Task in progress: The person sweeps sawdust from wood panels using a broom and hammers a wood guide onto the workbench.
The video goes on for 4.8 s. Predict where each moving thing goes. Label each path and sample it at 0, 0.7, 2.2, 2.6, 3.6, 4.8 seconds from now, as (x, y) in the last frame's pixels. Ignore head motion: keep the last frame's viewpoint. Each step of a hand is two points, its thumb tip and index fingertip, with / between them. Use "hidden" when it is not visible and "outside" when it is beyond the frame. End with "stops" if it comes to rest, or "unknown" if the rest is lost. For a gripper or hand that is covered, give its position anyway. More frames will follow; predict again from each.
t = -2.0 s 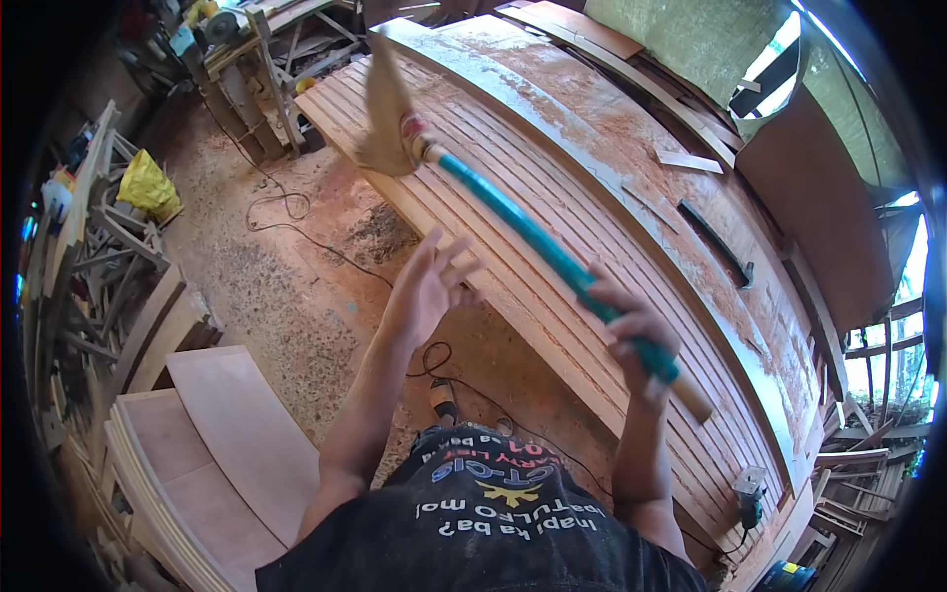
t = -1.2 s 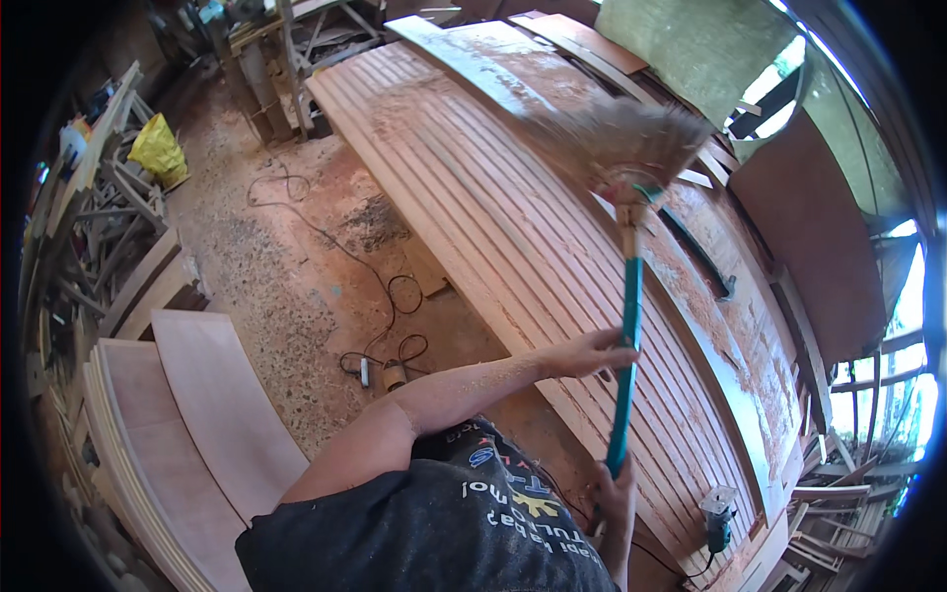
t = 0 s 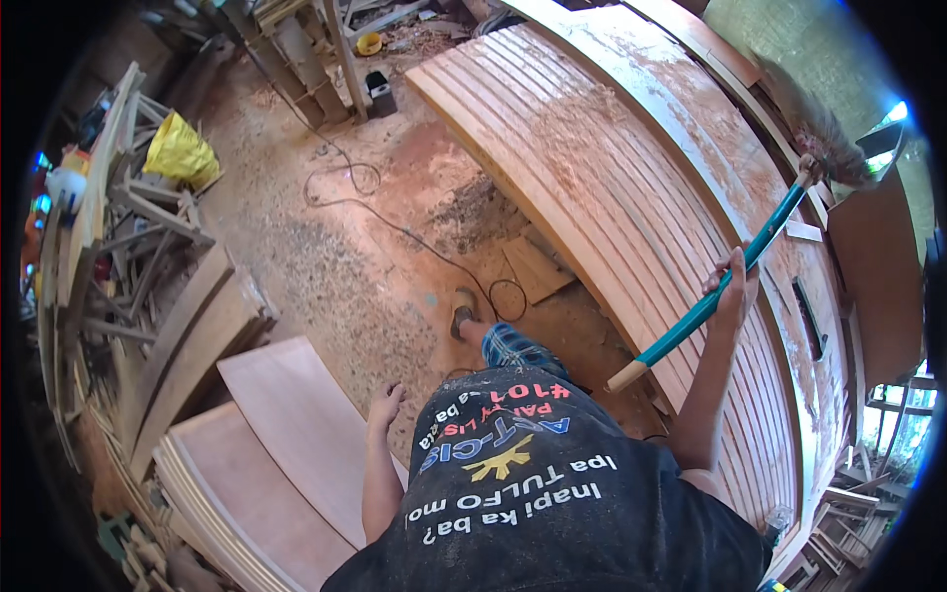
straw broom with teal handle: (762, 241) (752, 332) (620, 163) (520, 148) (629, 280) (559, 202)
left hand: (402, 382)/(402, 382) (408, 77)/(412, 69) (318, 143)/(314, 150) (388, 90)/(393, 90) (467, 93)/(493, 75) (538, 27)/(550, 19)
right hand: (740, 245)/(738, 244) (736, 309)/(750, 333) (519, 172)/(578, 191) (432, 170)/(484, 178) (556, 266)/(588, 296) (495, 188)/(506, 207)

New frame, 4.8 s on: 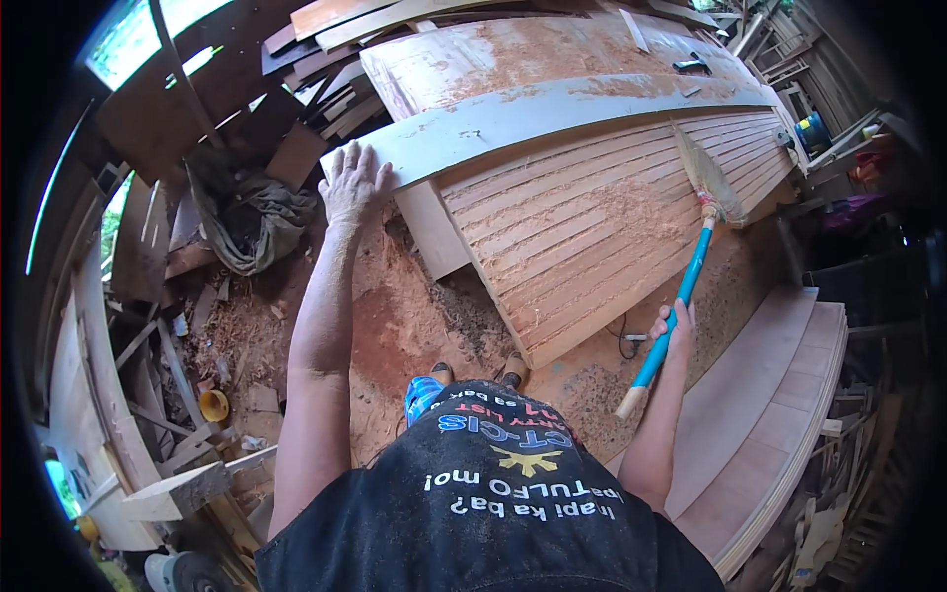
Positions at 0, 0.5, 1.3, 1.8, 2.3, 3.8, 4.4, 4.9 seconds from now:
straw broom with teal handle: (700, 252) (767, 144) stops
left hand: (384, 168)/(363, 147) (380, 177)/(363, 150) (355, 161)/(349, 144) (388, 146)/(364, 129) (366, 152)/(340, 143) (641, 68)/(620, 52) (623, 72)/(616, 55) (676, 72)/(672, 68)
right hand: (679, 294)/(681, 289) (756, 258)/(753, 238) (677, 586)/(721, 547) (789, 526)/(834, 484) unknown

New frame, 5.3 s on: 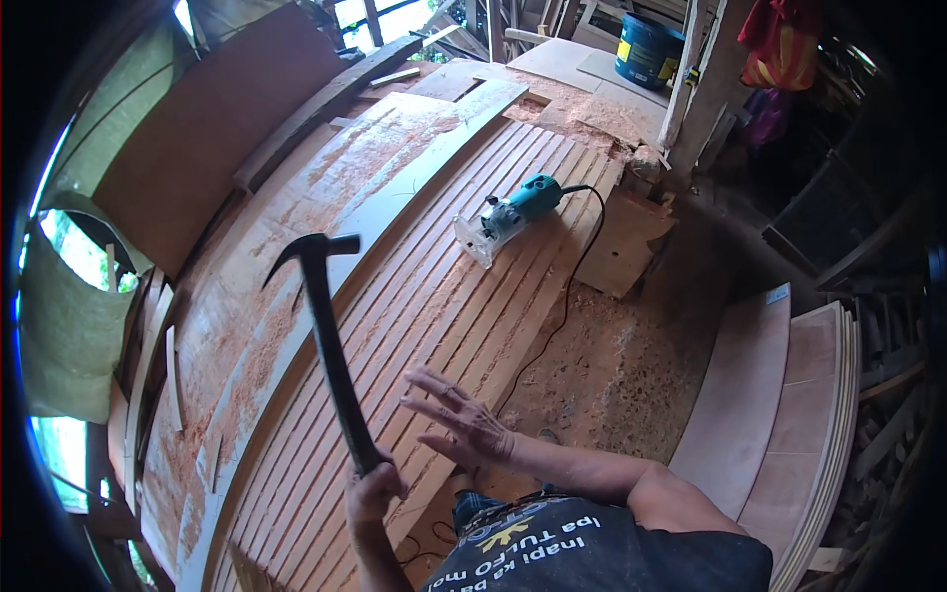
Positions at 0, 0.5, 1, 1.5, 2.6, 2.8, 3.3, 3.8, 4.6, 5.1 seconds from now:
black claw hammer: (331, 348) (565, 270) (730, 200) (601, 72) (431, 99) (468, 67) (473, 67) (472, 84) (435, 89) (454, 98)
left hand: (385, 461)/(386, 455) (549, 430)/(556, 416) (376, 241)/(360, 237) (407, 220)/(369, 201) (411, 223)/(371, 201) (409, 223)/(370, 200) (411, 222)/(372, 200) (415, 219)/(375, 196) (410, 227)/(369, 206) (410, 225)/(370, 204)
right hand: (424, 432)/(405, 397) (528, 276)/(551, 250) (709, 171)/(710, 176) (595, 21)/(602, 13) (403, 84)/(399, 76) (444, 42)/(446, 36) (441, 29)/(445, 25) (427, 39)/(439, 35) (415, 85)/(424, 81) (425, 85)/(428, 86)

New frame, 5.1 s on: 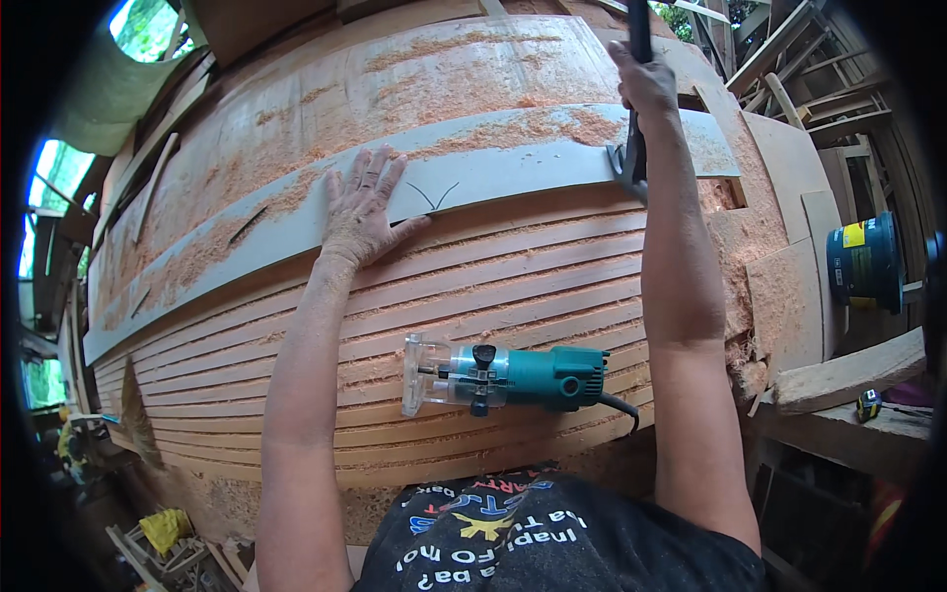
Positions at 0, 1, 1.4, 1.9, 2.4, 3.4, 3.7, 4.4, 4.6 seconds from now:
black claw hammer: (639, 96) (197, 265) (100, 320) (96, 312) (97, 309) (90, 320) (86, 327) (107, 302) (95, 330)
left hand: (426, 219)/(401, 153) (190, 306)/(173, 296) (170, 316)/(149, 315) (170, 313)/(150, 311) (162, 319)/(144, 312) (160, 322)/(142, 315) unknown
right hand: (610, 48)/(615, 51) (62, 201)/(112, 114) (50, 285)/(60, 274) (64, 301)/(70, 292) (70, 308)/(77, 299) (50, 292)/(60, 294) (52, 306)/(61, 305) (57, 268)/(64, 266) (80, 335)/(84, 330)

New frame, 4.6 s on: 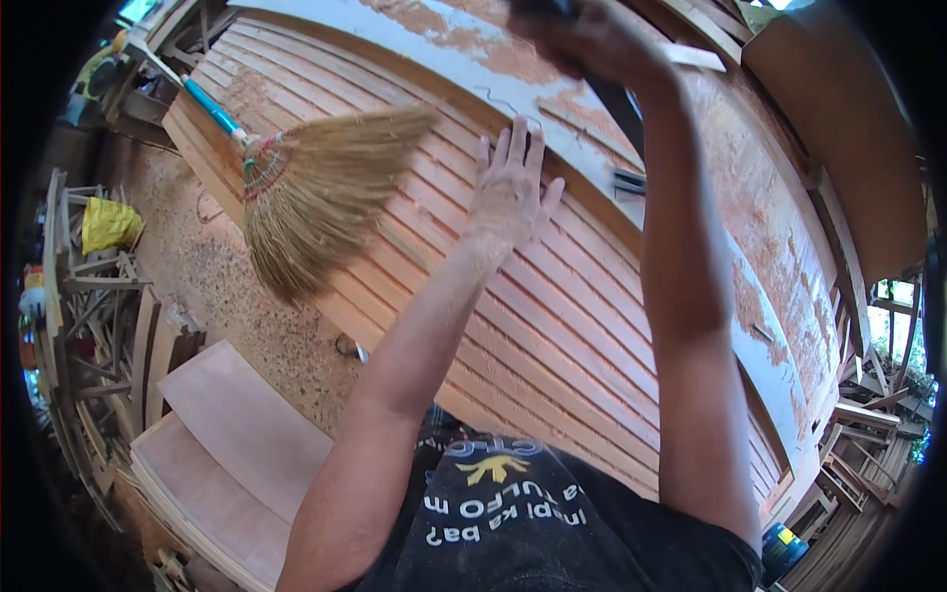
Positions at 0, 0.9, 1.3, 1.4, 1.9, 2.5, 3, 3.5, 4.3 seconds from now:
black claw hammer: (610, 92) (682, 391) (718, 349) (727, 330) (750, 264) (370, 37) (255, 12) (288, 9) outside
left hand: (557, 179)/(531, 123) (500, 268)/(495, 224) (347, 427)/(349, 430) (370, 446)/(369, 450) (288, 370)/(288, 365) (238, 358)/(241, 359) (254, 336)/(261, 342) (185, 180)/(188, 182) outside
right hand: outside/(554, 19) (710, 420)/(712, 393) (717, 316)/(698, 312) (722, 291)/(704, 292) (742, 219)/(730, 239) outside/(372, 7) outside outside outside

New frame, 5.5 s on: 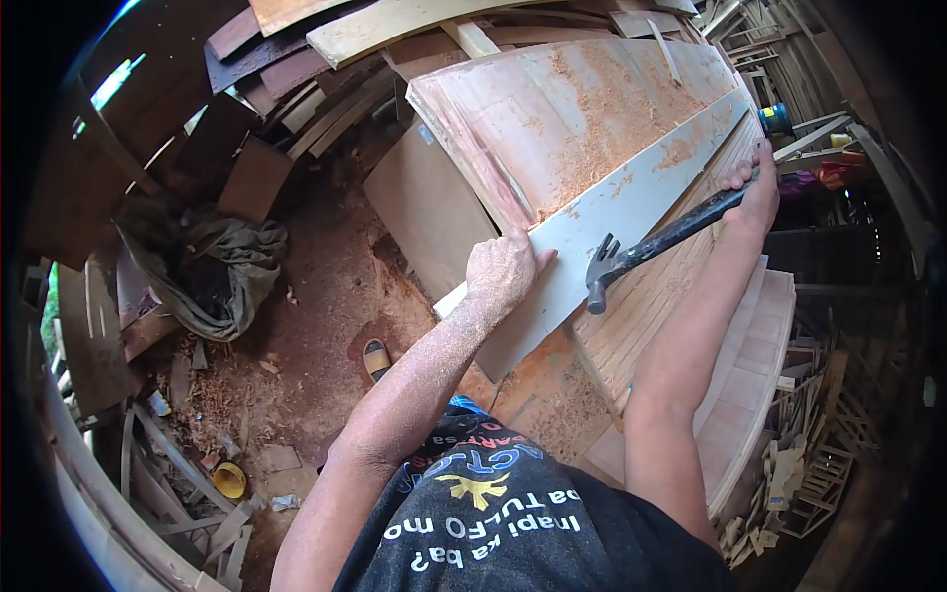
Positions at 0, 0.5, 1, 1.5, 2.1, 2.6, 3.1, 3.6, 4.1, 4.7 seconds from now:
black claw hammer: (673, 234) (668, 237) (673, 241) (693, 252) (675, 242) (669, 317) (652, 382) (648, 408) (590, 414) (629, 354)
long white guide board: (681, 152) (698, 162) (683, 166) (696, 166) (661, 178) (690, 178) (629, 165) (598, 107) (583, 93) (577, 107)
left hand: (555, 253)/(514, 251) (551, 251)/(508, 248) (539, 242)/(494, 236) (535, 241)/(488, 236) (540, 237)/(494, 232) (514, 239)/(470, 233) (457, 203)/(432, 221) (419, 105)/(391, 122) (400, 102)/(380, 109) (413, 103)/(382, 113)
right hand: (770, 142)/(759, 160) (757, 143)/(752, 162) (765, 164)/(754, 187) (766, 182)/(754, 194) (761, 167)/(746, 185) (737, 258)/(722, 249) (728, 410)/(721, 388) (689, 478)/(688, 459) (579, 478)/(575, 473) (602, 388)/(592, 393)

